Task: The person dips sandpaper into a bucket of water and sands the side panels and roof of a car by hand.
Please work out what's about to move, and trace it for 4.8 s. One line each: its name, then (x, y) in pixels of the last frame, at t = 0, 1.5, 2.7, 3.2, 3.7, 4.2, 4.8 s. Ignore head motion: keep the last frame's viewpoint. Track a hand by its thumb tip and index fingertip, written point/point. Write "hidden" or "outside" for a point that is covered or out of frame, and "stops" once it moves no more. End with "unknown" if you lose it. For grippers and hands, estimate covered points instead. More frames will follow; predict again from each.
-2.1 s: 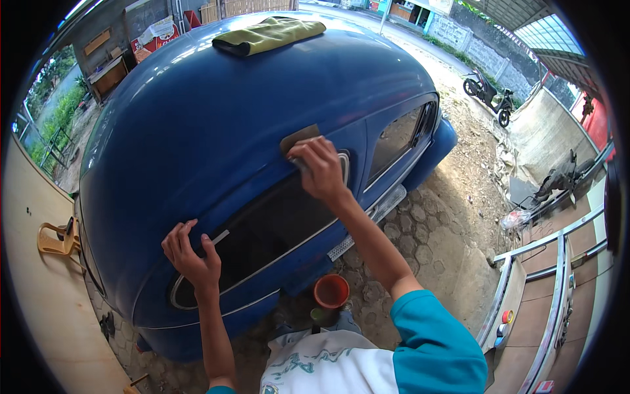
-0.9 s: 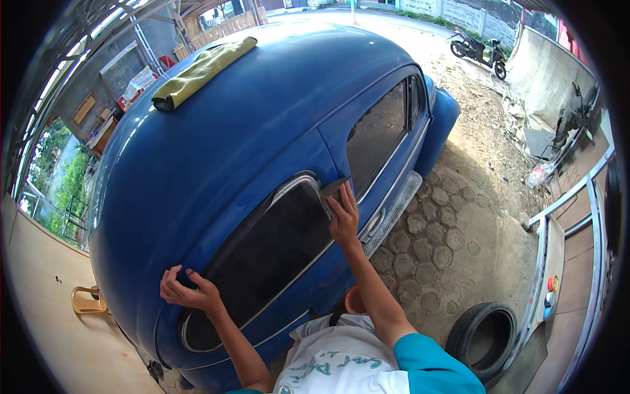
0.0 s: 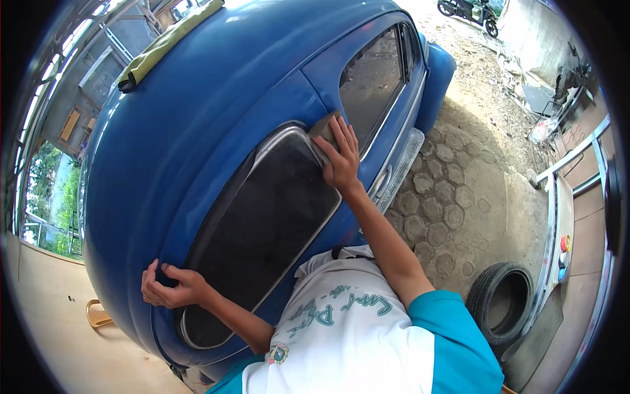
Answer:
folded gray sandpaper: (324, 131) (317, 102) (291, 146) (306, 117) (303, 139) (319, 156) (335, 166)
left hand: (159, 268)/(155, 262) (166, 256)/(166, 251) (212, 249)/(198, 236) (178, 302)/(167, 297) (175, 263)/(165, 260) (199, 202)/(185, 211) (202, 196)/(188, 202)
right hand: (330, 155)/(315, 136) (303, 138)/(290, 118) (293, 147)/(285, 130) (302, 127)/(300, 99) (312, 148)/(300, 119) (320, 165)/(315, 136) (344, 170)/(331, 144)

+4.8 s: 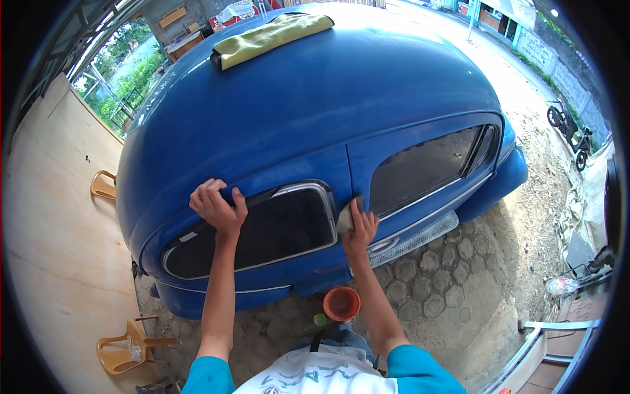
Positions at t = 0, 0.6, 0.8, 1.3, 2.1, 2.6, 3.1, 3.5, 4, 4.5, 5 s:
folded gray sandpaper: (346, 217) (340, 162) (364, 155) (365, 148) (367, 163) (406, 149) (437, 143) (357, 133) (373, 139) (342, 142) (365, 141)
left hand: (234, 186)/(222, 183) (255, 178)/(246, 173) (263, 173)/(255, 168) (259, 173)/(250, 166) (221, 193)/(211, 190) (224, 192)/(214, 188) (231, 187)/(221, 184) (236, 188)/(227, 185) (244, 183)/(236, 179) (223, 190)/(215, 184) (226, 193)/(218, 189)
right hand: (352, 223)/(354, 199) (351, 179)/(342, 151) (377, 162)/(357, 139) (373, 158)/(354, 138) (371, 164)/(361, 149) (405, 151)/(402, 133) (434, 154)/(438, 135) (361, 146)/(347, 122) (372, 145)/(369, 128) (351, 145)/(348, 131) (377, 143)/(369, 128)

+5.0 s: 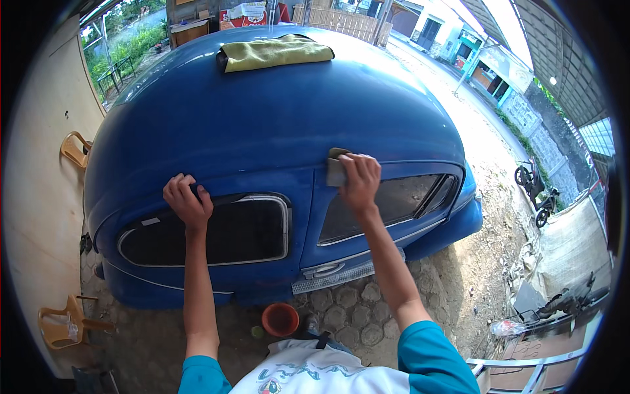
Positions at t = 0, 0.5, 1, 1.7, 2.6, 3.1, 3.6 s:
folded gray sandpaper: (337, 167) (295, 165) (316, 104) (263, 101) (244, 106) (255, 166) (234, 130)
left hand: (197, 184)/(191, 178) (208, 185)/(201, 178) (215, 182)/(208, 176) (215, 171)/(202, 158) (194, 220)/(180, 206) (315, 369)/(320, 368) (323, 367)/(325, 366)
right hand: (347, 172)/(343, 157) (319, 170)/(296, 148) (341, 119)/(310, 92) (267, 90)/(253, 76) (251, 111)/(241, 108) (265, 172)/(264, 172) (248, 133)/(239, 133)

